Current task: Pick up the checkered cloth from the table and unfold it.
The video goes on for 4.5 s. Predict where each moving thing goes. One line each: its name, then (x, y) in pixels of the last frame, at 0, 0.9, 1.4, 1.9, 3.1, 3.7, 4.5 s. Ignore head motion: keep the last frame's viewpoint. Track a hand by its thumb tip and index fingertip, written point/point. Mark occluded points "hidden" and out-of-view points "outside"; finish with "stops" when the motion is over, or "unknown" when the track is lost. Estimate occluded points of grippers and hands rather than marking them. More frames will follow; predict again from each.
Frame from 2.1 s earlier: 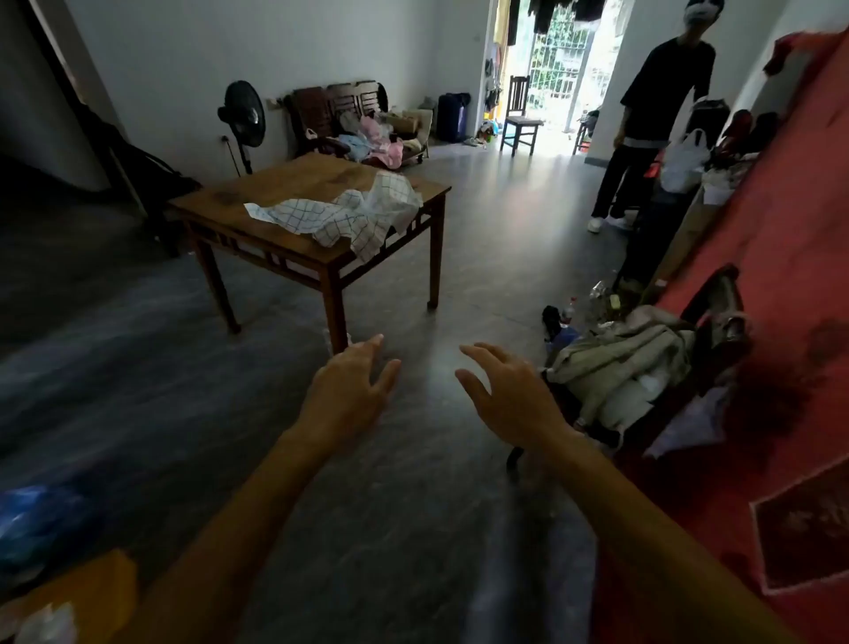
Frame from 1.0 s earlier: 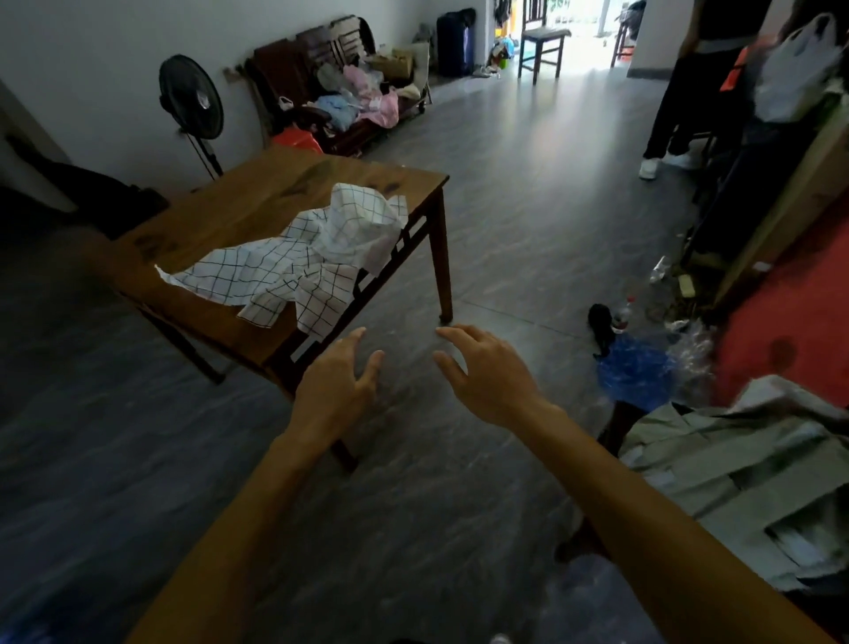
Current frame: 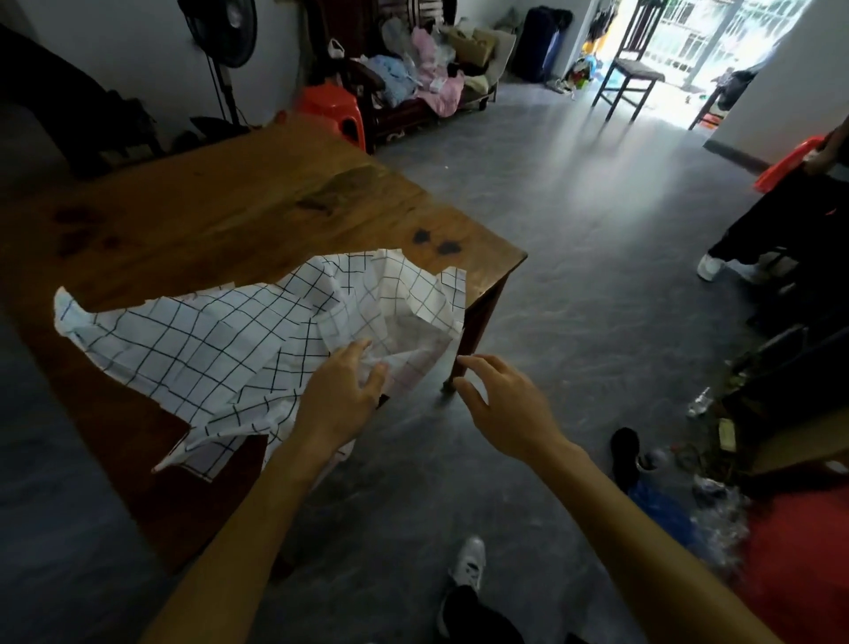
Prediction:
white checkered cloth: (391, 312) (382, 298) (363, 212) (361, 163) (347, 117) (383, 187) (420, 257)
left hand: (384, 358)/(371, 335) (434, 280)/(408, 275) (453, 202)/(383, 187) (369, 167)/(367, 165) (294, 44)/(282, 45) (351, 223)/(351, 216) (384, 258)/(384, 261)
right hand: (455, 379)/(458, 354) (412, 262)/(424, 270) (387, 154)/(386, 166) (385, 101)/(385, 102) (382, 30)/(368, 20) (452, 193)/(443, 183) (481, 234)/(472, 235)

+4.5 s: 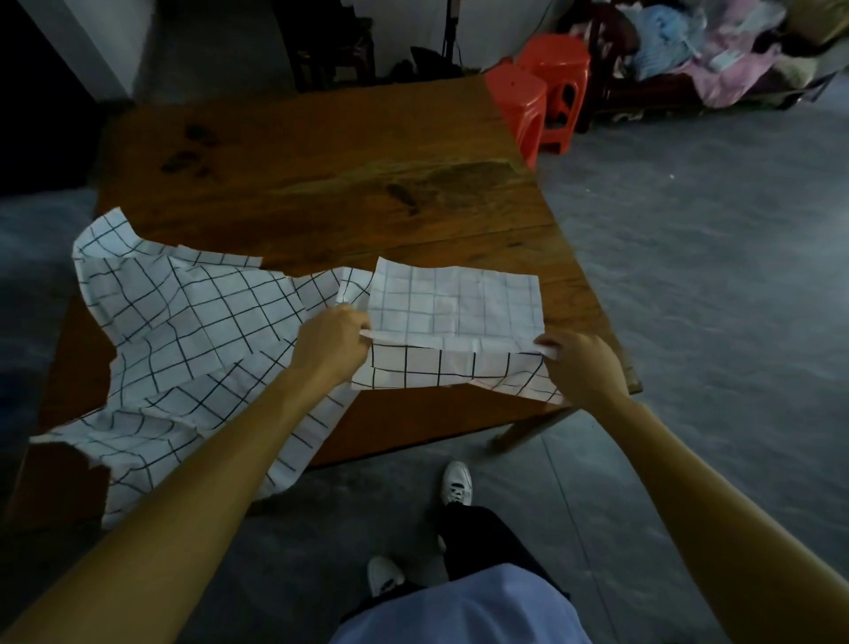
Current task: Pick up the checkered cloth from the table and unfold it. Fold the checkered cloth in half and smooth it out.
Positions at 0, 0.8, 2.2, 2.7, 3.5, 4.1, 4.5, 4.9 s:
left hand: (366, 330)/(367, 333) (395, 280)/(385, 249) (444, 333)/(432, 305) (445, 333)/(433, 305) (429, 338)/(417, 308) (429, 351)/(415, 309) (428, 337)/(417, 307) (428, 339)/(417, 308)
right hand: (548, 350)/(536, 343) (512, 281)/(510, 268) (459, 345)/(470, 320) (453, 336)/(461, 310) (437, 332)/(441, 310) (422, 326)/(427, 301) (522, 343)/(536, 320) (458, 336)/(464, 310)

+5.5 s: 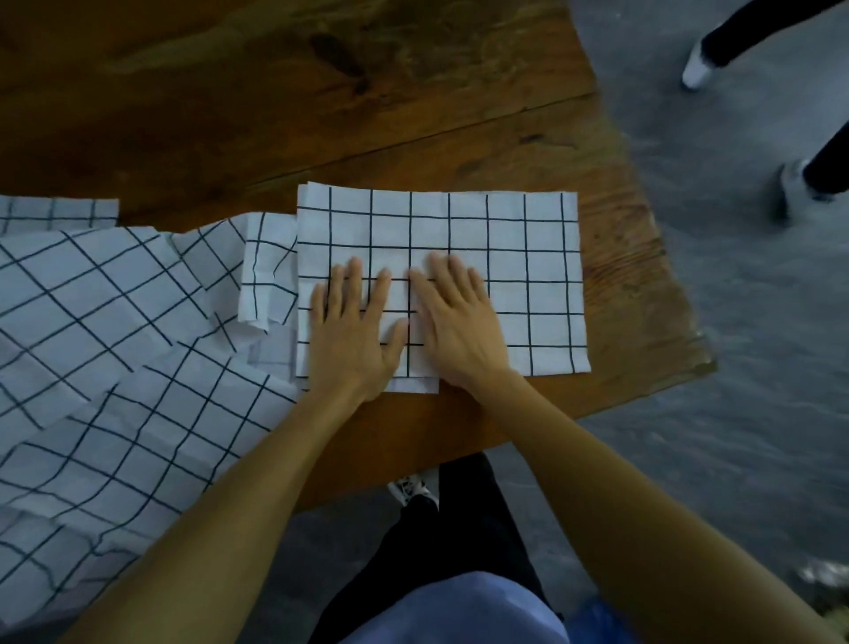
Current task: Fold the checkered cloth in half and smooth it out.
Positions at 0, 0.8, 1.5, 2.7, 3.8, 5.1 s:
white checkered cloth: (442, 281) (441, 283) (445, 283) (435, 195) outside outside
left hand: (399, 319)/(379, 267) (398, 318)/(373, 270) (401, 315)/(379, 265) (344, 164)/(346, 127) unknown
right hand: (422, 306)/(423, 265) (476, 307)/(480, 259) (438, 375)/(442, 353) (457, 137)/(430, 176) outside outside/(486, 6)

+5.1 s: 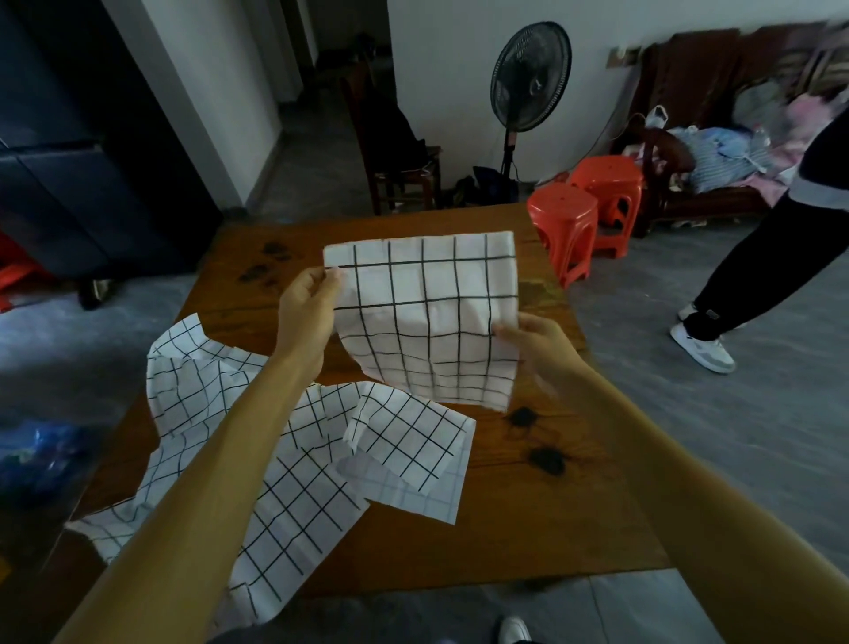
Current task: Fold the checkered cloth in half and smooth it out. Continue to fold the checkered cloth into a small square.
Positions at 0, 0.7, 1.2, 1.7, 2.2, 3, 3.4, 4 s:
white checkered cloth: (427, 316) (429, 384) (420, 367) (464, 364) (449, 372) (446, 344) (460, 348) (467, 340)
left hand: (339, 265)/(348, 271) (375, 350)/(364, 333) (352, 341)/(338, 323) (443, 332)/(440, 310) (450, 308)/(455, 298) (395, 292)/(401, 285) (404, 298)/(406, 285) (400, 293)/(415, 282)
right hand: (493, 327)/(482, 328) (497, 365)/(522, 318) (491, 349)/(501, 304) (462, 314)/(454, 300) (467, 312)/(474, 272) (495, 308)/(501, 309) (502, 305)/(509, 281) (518, 294)/(521, 273)

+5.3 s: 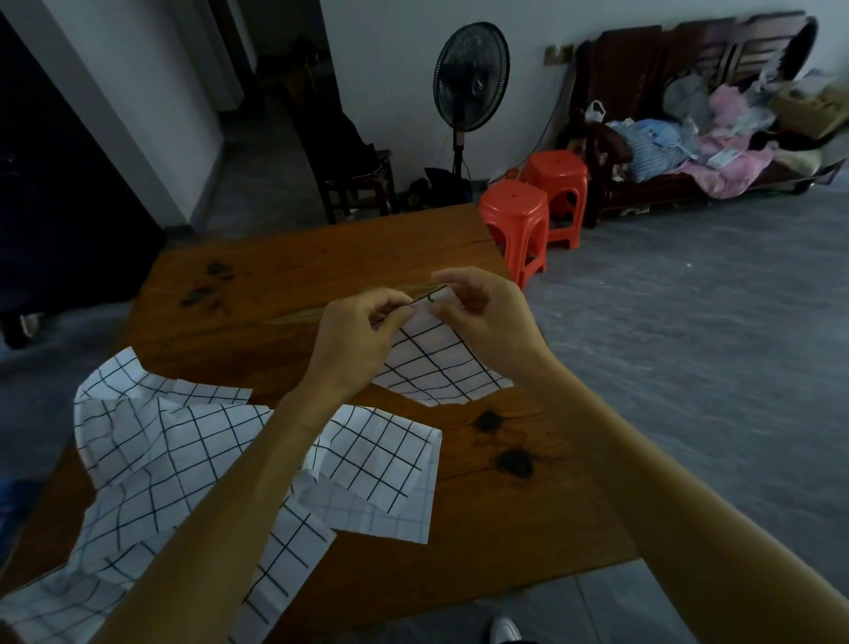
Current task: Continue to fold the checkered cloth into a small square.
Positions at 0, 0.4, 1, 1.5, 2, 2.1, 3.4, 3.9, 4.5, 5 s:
white checkered cloth: (435, 356) (432, 346) (419, 356) (408, 366) (406, 367) (405, 367) (446, 360) (448, 361) (418, 324) (426, 324)
left hand: (410, 308)/(415, 297) (371, 315)/(374, 308) (368, 312)/(373, 304) (381, 311)/(383, 311) (356, 327)/(358, 331) (362, 333)/(362, 337) (381, 370)/(385, 380) (432, 312)/(423, 289) (354, 294)/(356, 284) (354, 285)/(360, 278)
right hand: (433, 301)/(431, 275) (460, 280)/(454, 277) (424, 298)/(417, 304) (388, 295)/(382, 297) (416, 267)/(408, 268) (426, 258)/(418, 258) (444, 252)/(438, 246) (418, 281)/(411, 277) (462, 281)/(477, 298) (470, 264)/(474, 285)

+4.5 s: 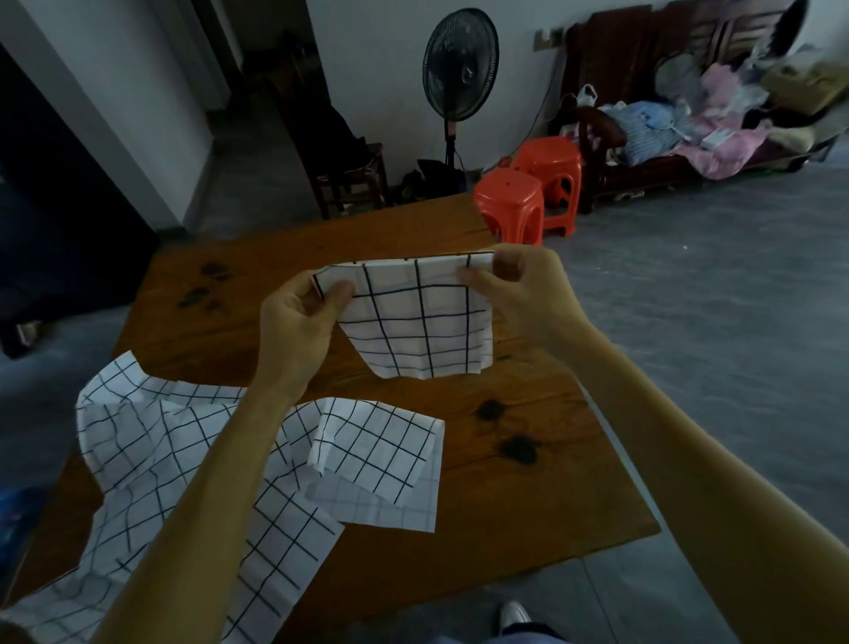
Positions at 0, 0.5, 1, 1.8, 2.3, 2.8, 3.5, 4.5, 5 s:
white checkered cloth: (417, 315) (425, 315) (445, 322) (447, 343) (464, 334) (468, 310) (452, 336) (437, 359) (465, 339)
left hand: (351, 286)/(352, 277) (351, 277)/(356, 271) (378, 282)/(370, 255) (440, 281)/(444, 274) (432, 286)/(433, 279) (395, 292)/(395, 288) (392, 272)/(392, 274) (418, 285)/(422, 295) (404, 315)/(406, 319)
right hand: (459, 269)/(475, 286) (466, 252)/(471, 273) (471, 261)/(483, 286) (452, 277)/(446, 275) (469, 252)/(460, 259) (500, 224)/(489, 226) (513, 235)/(506, 233) (455, 220)/(469, 277) (491, 167)/(498, 231)

